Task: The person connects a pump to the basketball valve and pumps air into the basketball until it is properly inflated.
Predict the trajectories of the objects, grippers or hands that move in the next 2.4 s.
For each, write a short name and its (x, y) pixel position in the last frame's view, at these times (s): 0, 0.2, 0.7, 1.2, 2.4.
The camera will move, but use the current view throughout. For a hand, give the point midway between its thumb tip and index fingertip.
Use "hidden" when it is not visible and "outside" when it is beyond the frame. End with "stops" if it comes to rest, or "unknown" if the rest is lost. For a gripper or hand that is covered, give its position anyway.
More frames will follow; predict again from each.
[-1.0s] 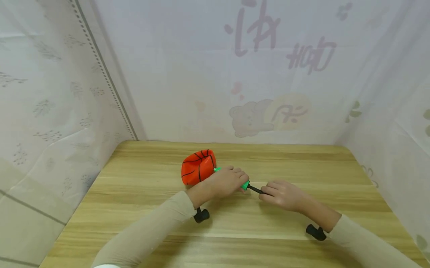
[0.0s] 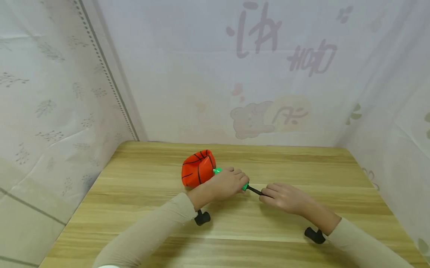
right hand: (258, 199) (252, 196) (263, 204) (273, 208) (269, 208)

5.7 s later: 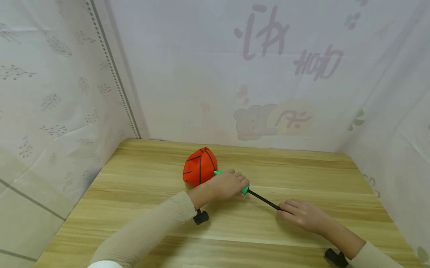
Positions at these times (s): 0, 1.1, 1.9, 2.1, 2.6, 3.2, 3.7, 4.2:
right hand: (275, 214) (264, 208) (261, 206) (254, 201) (268, 211) (265, 206) (253, 198) (274, 213)

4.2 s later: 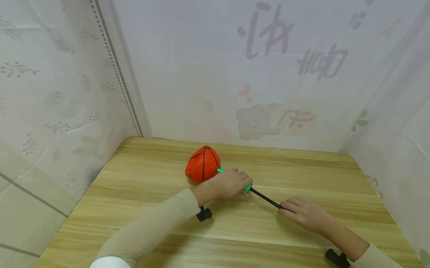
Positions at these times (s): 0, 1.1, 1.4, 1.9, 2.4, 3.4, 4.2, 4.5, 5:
right hand: (276, 213) (263, 205) (278, 214) (261, 203) (261, 206) (257, 203) (278, 216) (270, 210) (255, 201)

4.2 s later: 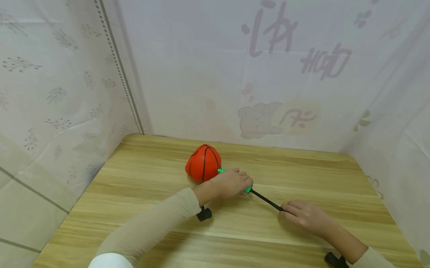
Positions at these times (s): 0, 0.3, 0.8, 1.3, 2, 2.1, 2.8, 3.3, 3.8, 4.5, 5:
right hand: (279, 215) (271, 209) (256, 200) (277, 214) (255, 200) (254, 200) (277, 216) (257, 200) (266, 207) (261, 204) (260, 200)

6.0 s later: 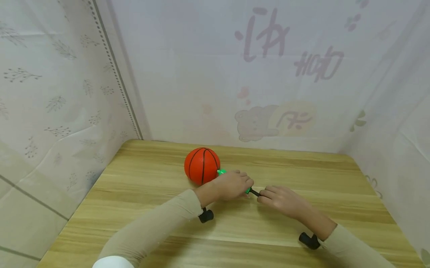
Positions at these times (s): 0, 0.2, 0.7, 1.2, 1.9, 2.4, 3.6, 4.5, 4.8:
right hand: (256, 201) (253, 200) (273, 211) (265, 207) (261, 205) (275, 210) (275, 213) (257, 201) (272, 209)

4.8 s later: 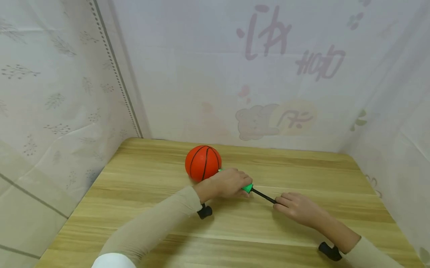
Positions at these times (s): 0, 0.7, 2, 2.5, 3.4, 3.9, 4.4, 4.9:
right hand: (272, 208) (260, 201) (277, 209) (256, 195) (277, 207) (256, 196) (261, 199) (278, 207)

